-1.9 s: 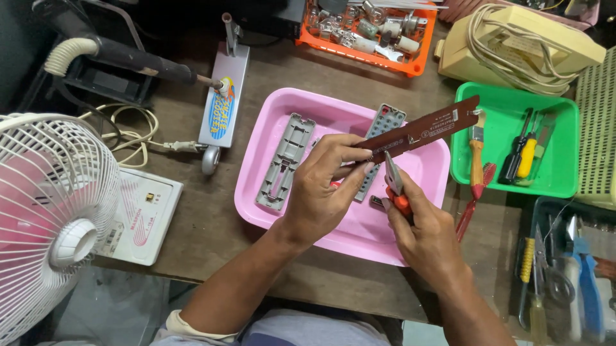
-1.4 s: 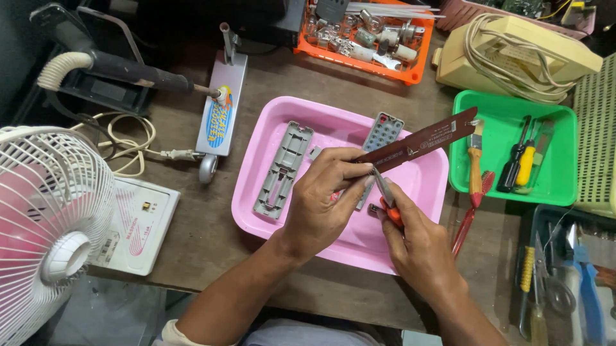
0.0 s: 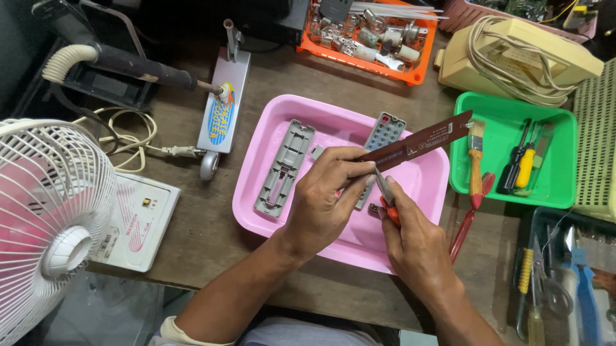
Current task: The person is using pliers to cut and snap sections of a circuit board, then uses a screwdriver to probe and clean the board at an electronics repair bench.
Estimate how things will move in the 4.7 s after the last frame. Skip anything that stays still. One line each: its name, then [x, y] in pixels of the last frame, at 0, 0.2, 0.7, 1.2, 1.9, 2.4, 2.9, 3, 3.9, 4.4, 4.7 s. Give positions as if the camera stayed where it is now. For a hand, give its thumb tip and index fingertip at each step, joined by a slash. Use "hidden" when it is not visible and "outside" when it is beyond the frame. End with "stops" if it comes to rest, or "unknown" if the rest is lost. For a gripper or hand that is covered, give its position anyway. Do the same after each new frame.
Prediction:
left hand: [371, 176]/[374, 164] [371, 176]/[373, 165] [370, 176]/[374, 165] [374, 179]/[375, 165] [368, 180]/[372, 166] [360, 177]/[365, 166] [355, 177]/[358, 171] [354, 178]/[356, 173] stops
right hand: [384, 214]/[391, 181] [385, 215]/[391, 180] [385, 215]/[391, 180] [386, 214]/[389, 184] [387, 217]/[389, 194] [378, 215]/[383, 197] stops

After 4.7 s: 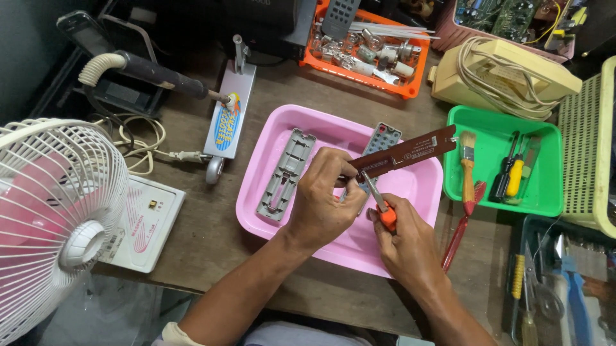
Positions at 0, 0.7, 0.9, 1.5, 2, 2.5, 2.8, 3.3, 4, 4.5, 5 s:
long brown and dark green circuit board: [396, 157] [401, 153] [403, 154] [407, 161] [404, 154] [412, 172] [413, 177] [412, 184] [411, 183] [409, 183] [416, 180]
orange-handled needle-nose pliers: [385, 210] [396, 207] [393, 208] [388, 211] [424, 200] [480, 184] [482, 184] [480, 184] [484, 186] stops
left hand: [349, 183]/[351, 176] [359, 179]/[364, 160] [360, 178]/[364, 161] [363, 180]/[368, 163] [360, 176]/[360, 155] [367, 185]/[369, 164] [363, 175]/[366, 150] [360, 171]/[357, 170] [365, 195]/[367, 185] [364, 183]/[366, 183] [367, 184]/[368, 170]
right hand: [376, 218]/[379, 199] [383, 213]/[389, 198] [379, 216]/[386, 199] [374, 217]/[379, 201] [405, 203]/[412, 180] [467, 176]/[469, 170] [464, 176]/[472, 171] stops

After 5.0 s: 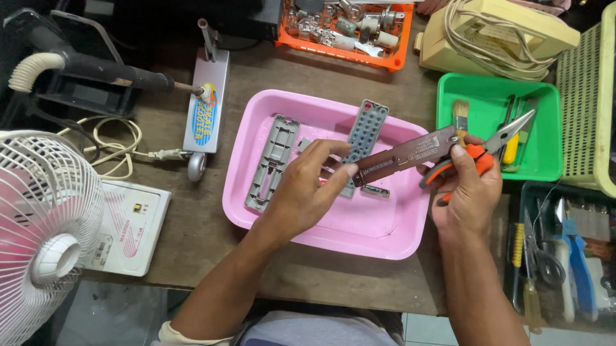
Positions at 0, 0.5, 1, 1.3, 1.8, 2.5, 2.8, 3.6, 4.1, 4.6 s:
long brown and dark green circuit board: [403, 157] [398, 156] [396, 156] [395, 155] [395, 157] [391, 161] [392, 160] [394, 153] stops
orange-handled needle-nose pliers: [478, 156] [474, 156] [473, 157] [472, 156] stops
left hand: [350, 167]/[351, 152] [360, 185]/[355, 162] [353, 178]/[354, 166] [352, 178]/[353, 168] [352, 184]/[358, 172] [349, 188]/[355, 179] [350, 188]/[355, 176] [352, 178]/[347, 142] stops
right hand: [456, 148]/[467, 140] [451, 151]/[464, 142] [448, 153]/[463, 143] [448, 153]/[462, 143] [447, 152]/[461, 142] stops

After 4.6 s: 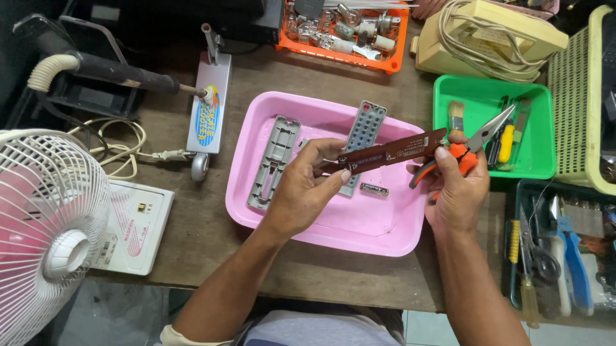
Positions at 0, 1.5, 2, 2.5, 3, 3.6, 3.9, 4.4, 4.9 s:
long brown and dark green circuit board: [392, 152] [388, 153] [387, 153] [385, 154] [385, 153] [380, 150] stops
orange-handled needle-nose pliers: [463, 153] [461, 153] [461, 153] [460, 154] [460, 155] [454, 156] stops
left hand: [348, 174]/[345, 141] [341, 172]/[342, 150] [339, 167]/[342, 148] [333, 162]/[342, 145] [333, 161]/[342, 144] [338, 163]/[338, 137] [334, 160]/[337, 136] [333, 158]/[334, 136] [336, 165]/[335, 137]
right hand: [440, 149]/[453, 139] [438, 151]/[450, 140] [438, 151]/[450, 140] [438, 151]/[450, 140] [437, 151]/[450, 141] [431, 152]/[446, 139] [428, 154]/[441, 141] stops

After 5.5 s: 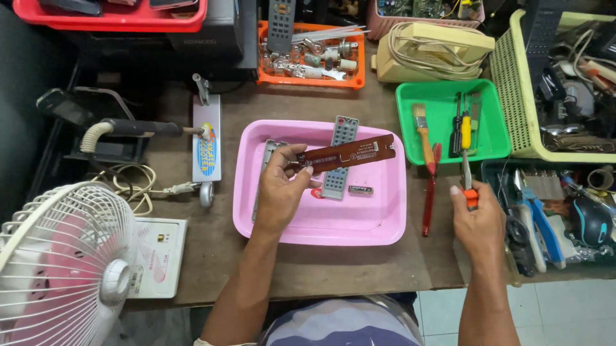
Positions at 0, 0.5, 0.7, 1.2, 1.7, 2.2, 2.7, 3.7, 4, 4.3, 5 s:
long brown and dark green circuit board: [345, 155] [335, 150] [333, 149] [347, 160] [347, 192] [340, 203] stops
orange-handled needle-nose pliers: [470, 193] [452, 181] stops
gray remote front shell with keypad: [340, 158] [340, 158] [340, 158] [340, 158] [340, 158] [340, 158] [340, 158] [340, 158] [340, 158] [340, 158] [322, 142]
left hand: [309, 171]/[304, 146] [300, 165]/[295, 142] [298, 163]/[293, 141] [312, 172]/[308, 150] [305, 190]/[305, 197] [304, 200]/[292, 209] [358, 215]/[399, 208] [306, 215]/[306, 198] [301, 210]/[303, 197] [293, 199]/[292, 189] [297, 207]/[297, 195]
right hand: [455, 189]/[466, 187] [436, 182]/[458, 169] [436, 184]/[457, 168] [389, 163]/[389, 148] [385, 186]/[384, 185] [379, 196]/[385, 199] [370, 270]/[343, 218] [386, 220]/[385, 208] [389, 207]/[389, 203] [366, 177]/[368, 168] [326, 157]/[328, 149]

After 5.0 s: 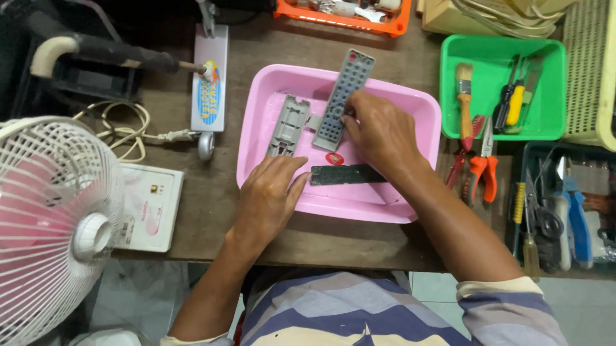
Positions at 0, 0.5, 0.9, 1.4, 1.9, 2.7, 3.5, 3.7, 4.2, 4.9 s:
long brown and dark green circuit board: [352, 174] [352, 174] [352, 174] [352, 174] [352, 174] [352, 174] [352, 174] [352, 174] [352, 174] [382, 164]
clear tester screwdriver with red cap: hidden hidden hidden hidden hidden hidden [441, 175] [464, 179] [484, 165] [406, 139]
left hand: [306, 175]/[308, 161] [315, 162]/[314, 148] [289, 151]/[286, 127] [291, 181]/[280, 142] [290, 176]/[277, 143] [250, 169]/[252, 139] [248, 169]/[249, 139] [256, 164]/[254, 135] [354, 174]/[354, 162] [391, 180]/[397, 169]
right hand: [347, 119]/[350, 110] [377, 125]/[382, 119] [479, 152]/[477, 150] [521, 195]/[525, 190] [552, 204]/[550, 202] [432, 194]/[427, 186] [445, 192]/[450, 188] [458, 194]/[475, 177] [459, 176]/[537, 132] [393, 169]/[426, 91]

